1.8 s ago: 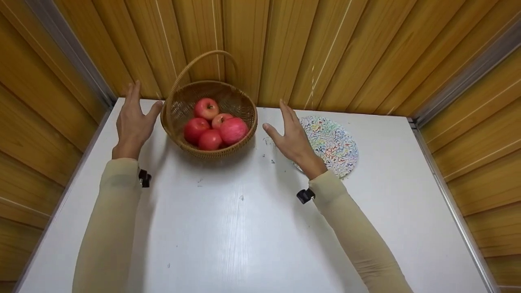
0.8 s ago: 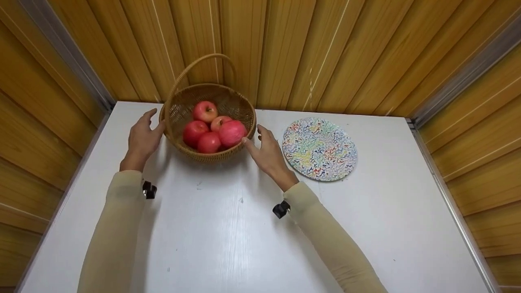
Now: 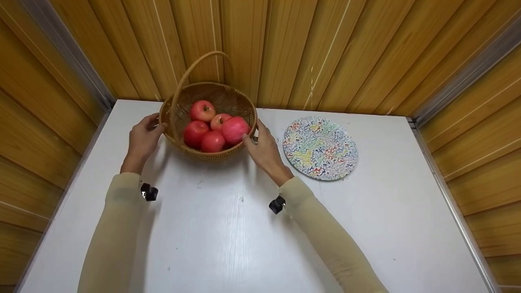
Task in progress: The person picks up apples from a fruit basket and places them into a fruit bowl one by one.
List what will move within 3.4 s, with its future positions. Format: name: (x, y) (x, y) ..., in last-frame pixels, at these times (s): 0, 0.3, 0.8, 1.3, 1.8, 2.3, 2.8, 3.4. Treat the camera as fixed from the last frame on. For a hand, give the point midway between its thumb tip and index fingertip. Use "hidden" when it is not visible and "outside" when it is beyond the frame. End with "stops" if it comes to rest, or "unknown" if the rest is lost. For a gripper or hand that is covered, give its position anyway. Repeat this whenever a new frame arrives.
wicker basket with handle: (208, 120) (208, 119) (210, 120) (215, 120) (221, 119) (226, 119) stops
pinkish red apple: (235, 129) (235, 129) (238, 129) (243, 129) (248, 128) (253, 128) stops
red apple: (212, 142) (213, 142) (216, 142) (221, 142) (226, 142) (232, 140) stops
pale red-yellow apple: (220, 122) (220, 122) (222, 122) (227, 122) (232, 122) (237, 121) stops
left hand: (166, 120) (166, 121) (168, 120) (175, 120) (181, 120) (187, 120) (190, 121) (191, 124)
right hand: (254, 128) (254, 128) (256, 127) (262, 128) (267, 127) (272, 126) stops

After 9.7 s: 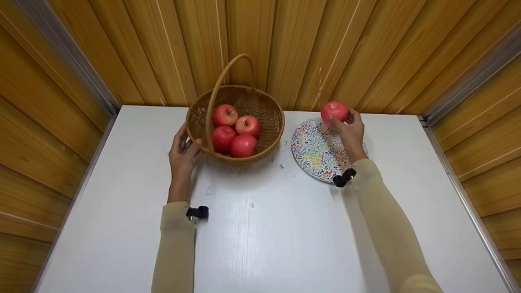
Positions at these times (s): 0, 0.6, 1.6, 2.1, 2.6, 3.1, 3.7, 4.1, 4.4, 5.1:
right hand: (343, 114) (339, 122) (343, 124) (345, 113) (323, 109) (302, 114) (278, 121) (263, 125) (256, 128) (250, 134)

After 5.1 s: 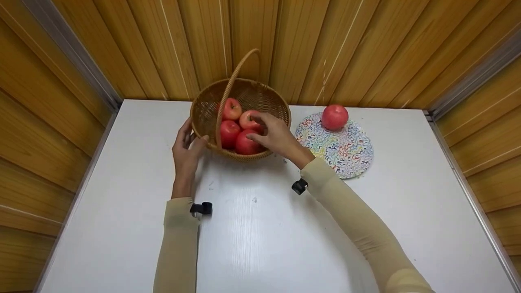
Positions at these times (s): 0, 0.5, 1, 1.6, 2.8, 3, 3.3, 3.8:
red apple: (248, 142) (249, 144) (249, 144) (249, 144) (251, 138) (252, 134) (255, 127) (270, 118)
right hand: (253, 128) (252, 139) (252, 142) (252, 143) (254, 137) (255, 133) (260, 125) (276, 117)

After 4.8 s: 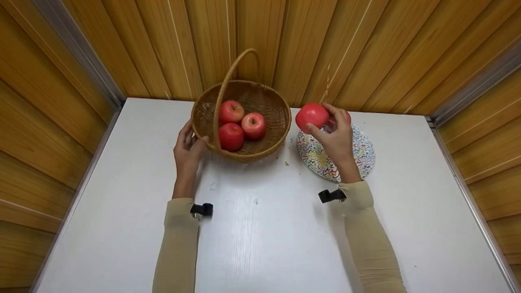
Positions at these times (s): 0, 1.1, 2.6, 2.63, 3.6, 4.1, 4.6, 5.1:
red apple: (313, 119) (333, 128) (355, 142) (355, 142) (354, 141) stops
right hand: (319, 117) (340, 125) (363, 137) (363, 137) (362, 138) (366, 137) stops

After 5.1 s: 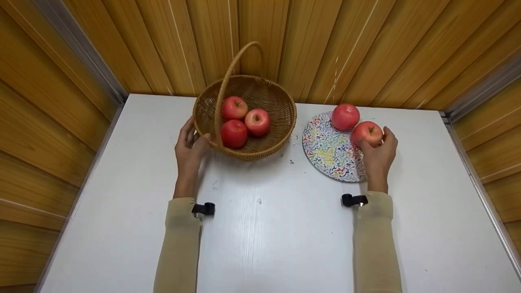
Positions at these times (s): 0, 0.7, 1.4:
right hand: (379, 135) (383, 128) (353, 124)

